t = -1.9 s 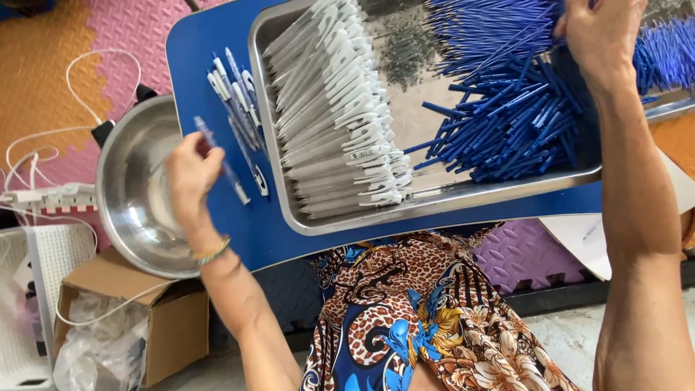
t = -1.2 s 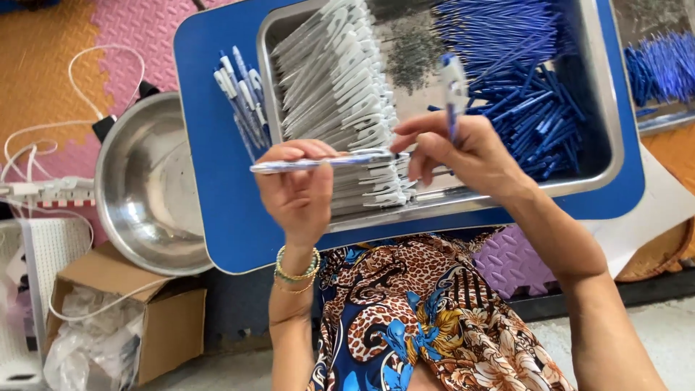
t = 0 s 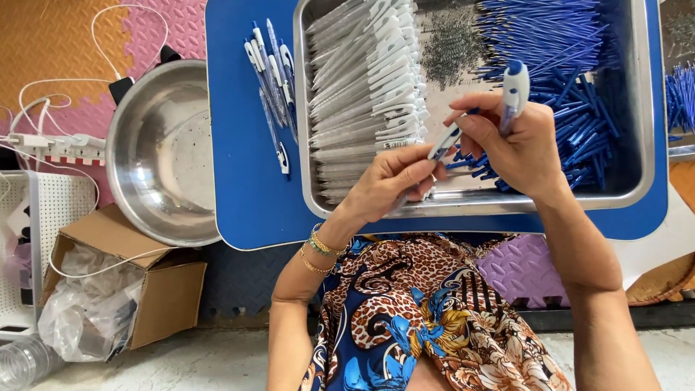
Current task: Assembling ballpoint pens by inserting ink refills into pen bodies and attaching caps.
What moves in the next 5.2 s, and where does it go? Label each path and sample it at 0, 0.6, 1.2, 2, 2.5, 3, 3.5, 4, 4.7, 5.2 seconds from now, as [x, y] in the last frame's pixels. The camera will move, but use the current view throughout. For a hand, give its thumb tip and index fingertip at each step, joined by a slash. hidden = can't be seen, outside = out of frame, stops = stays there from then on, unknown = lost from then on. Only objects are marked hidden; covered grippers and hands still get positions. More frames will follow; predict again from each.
white and clear pen: [432, 161] [428, 164] [430, 160] [404, 156] [407, 153] [409, 156] [408, 155] [402, 158] [422, 173] [423, 175]
white and clear pen with blue button: [513, 98] [483, 110] [475, 121] [560, 130] [526, 148] [521, 151] [493, 205] [462, 222] [512, 151] [504, 156]
left hand: [429, 164]/[446, 144] [427, 156]/[444, 142] [424, 164]/[434, 132] [394, 137]/[418, 125] [399, 141]/[417, 128] [403, 145]/[417, 129] [403, 151]/[410, 132] [398, 148]/[406, 130] [413, 176]/[430, 146] [413, 178]/[432, 149]
right hand: [462, 114]/[453, 104] [454, 128]/[452, 110] [452, 139]/[448, 120] [509, 121]/[473, 143] [430, 150]/[441, 142] [427, 150]/[438, 144] [416, 162]/[425, 165] [415, 181]/[417, 178] [456, 142]/[433, 139] [447, 153]/[433, 150]

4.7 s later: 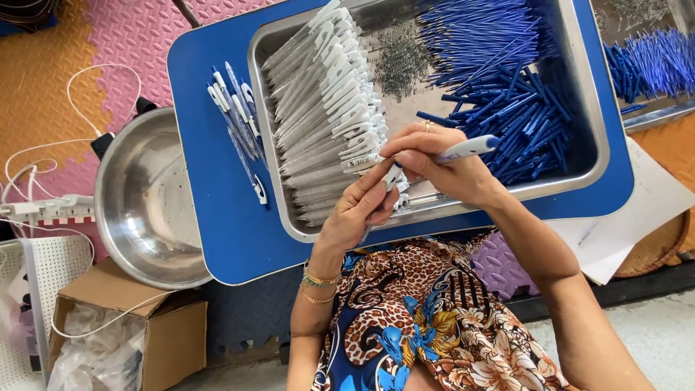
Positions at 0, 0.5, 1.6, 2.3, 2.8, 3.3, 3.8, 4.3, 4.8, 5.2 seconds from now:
white and clear pen: [388, 182] [389, 184] [389, 188] [393, 192] [397, 195] stops
white and clear pen with blue button: [456, 152] [452, 158] [458, 141] [463, 141] [463, 135] [460, 136] [459, 137] [446, 145] [451, 150] [456, 145]
dark blue plunger tube: hidden hidden [401, 169] [408, 172] [413, 176] [412, 177] [410, 174] [408, 177] [409, 178] [409, 184]
left hand: [379, 187]/[391, 156] [380, 189]/[392, 159] [379, 191]/[391, 161] [380, 198]/[394, 169] [386, 201]/[400, 173] [384, 198]/[400, 171] [385, 196]/[400, 167] [388, 197]/[402, 168] [382, 197]/[399, 172] [393, 202]/[406, 169]
right hand: [403, 152]/[383, 152] [399, 163]/[387, 162] [405, 155]/[392, 164] [420, 164]/[409, 164] [416, 165]/[414, 163] [418, 159]/[411, 163] [417, 156]/[406, 158] [411, 162]/[403, 162] [412, 161]/[401, 168] [410, 170]/[404, 168]

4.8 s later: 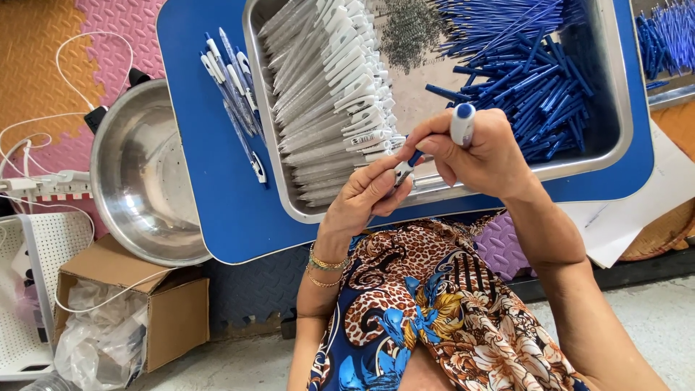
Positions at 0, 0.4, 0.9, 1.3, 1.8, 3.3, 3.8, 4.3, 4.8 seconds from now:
white and clear pen: [399, 176] [403, 173] [397, 174] [394, 172] [398, 167] [390, 154] [389, 153] [399, 142] [325, 86]
white and clear pen with blue button: [463, 127] [468, 121] [500, 126] [495, 96] [572, 69] [532, 28] [498, 24] [481, 42] [459, 66]
dark blue plunger tube: [415, 157] [415, 163] [427, 157] [427, 147] hidden hidden hidden hidden hidden
left hand: [386, 176]/[404, 151] [398, 182]/[412, 147] [389, 182]/[411, 156] [394, 182]/[410, 156] [396, 176]/[415, 153] [386, 159]/[397, 143] [383, 159]/[394, 143] [392, 149]/[401, 133] [416, 103]/[417, 103]
right hand: [420, 139]/[407, 146] [417, 149]/[410, 146] [448, 130]/[435, 137] [447, 119]/[439, 125] [508, 84]/[487, 98] [541, 37]/[547, 19] [510, 32]/[511, 14] [494, 6]/outside [431, 81]/[408, 88]

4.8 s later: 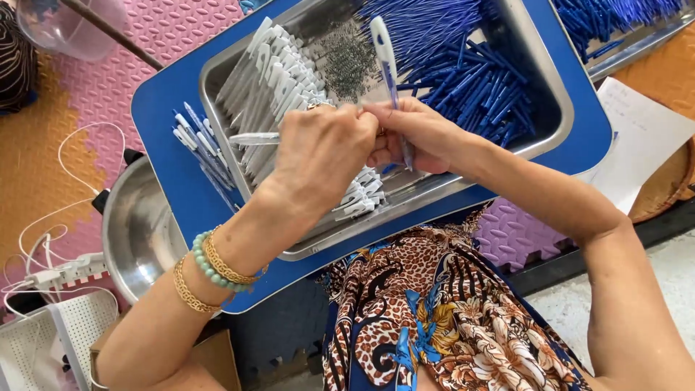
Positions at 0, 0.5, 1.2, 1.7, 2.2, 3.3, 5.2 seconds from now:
white and clear pen: [271, 138] [238, 160] [322, 140] [334, 138] [337, 157] [269, 85] hidden
white and clear pen with blue button: [392, 89] [403, 87] [458, 66] [464, 60] [509, 64] [524, 63] hidden
thin blue ink refill: hidden [367, 131] [390, 91] [398, 85] [433, 58] [450, 50] hidden
left hand: [359, 132]/[360, 132] [335, 145]/[349, 147] [322, 143]/[343, 124] [348, 136]/[361, 133] [359, 109]/[373, 91] [295, 101]/[290, 85] [346, 44]/[346, 44]
right hand: [370, 108]/[352, 119] [377, 126]/[363, 126] [416, 66]/[402, 76] [421, 57]/[408, 70] [485, 17]/[469, 37] [506, 12]/[485, 22] unknown

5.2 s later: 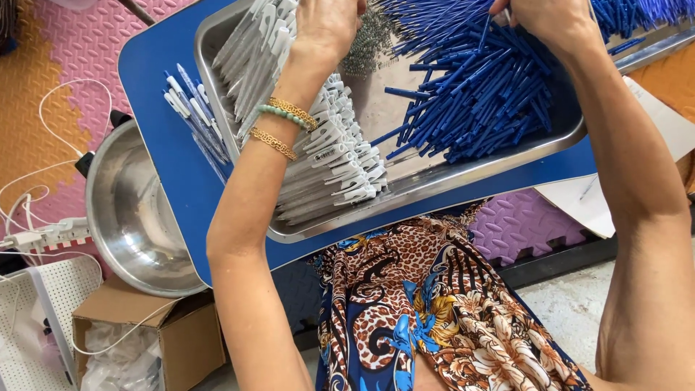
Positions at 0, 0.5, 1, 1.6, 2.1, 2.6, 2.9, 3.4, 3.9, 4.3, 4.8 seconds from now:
white and clear pen with blue button: hidden [544, 39] [538, 49] [530, 48] [523, 52] [510, 59] [508, 60] [503, 61] [495, 62] [498, 59] [504, 57]
white and clear pen with blue button: [211, 180] [211, 180] [211, 180] [211, 180] [211, 180] [217, 180] [218, 183] [221, 186] [226, 199] [225, 205] [228, 224]
bunch of assembled pens: [195, 112] [195, 112] [195, 112] [195, 112] [195, 112] [195, 112] [195, 112] [195, 112] [195, 112] [195, 112] [180, 96]

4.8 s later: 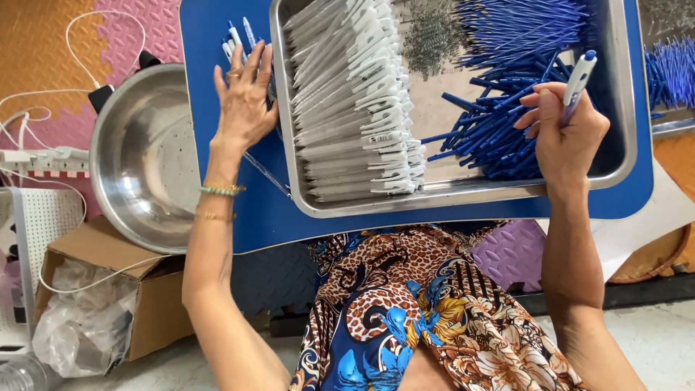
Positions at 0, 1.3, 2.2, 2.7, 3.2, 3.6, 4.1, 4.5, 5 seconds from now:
white and clear pen with blue button: [576, 91] [566, 91] [573, 90] [604, 114] [582, 126] [568, 142] [528, 170] [530, 176] [520, 174]
white and clear pen with blue button: [271, 178] [271, 178] [267, 199] [273, 237] [322, 189] [403, 173] [402, 178] [420, 176] [415, 170]
bunch of assembled pens: [243, 52] [244, 99] stops
left hand: [279, 97]/[270, 48] [274, 192]/[256, 169] [280, 222]/[275, 197] [279, 227]/[273, 220] [319, 194]/[340, 181] [391, 167]/[414, 152] [393, 161]/[419, 153] [411, 161]/[434, 151] [403, 155]/[429, 148]
right hand: [547, 88]/[537, 90] [541, 89]/[532, 90] [539, 89]/[530, 90] [559, 107]/[540, 98] [540, 121]/[511, 117] [550, 144]/[493, 135] [458, 161]/[454, 162] [453, 171]/[461, 165] [459, 162]/[447, 156]

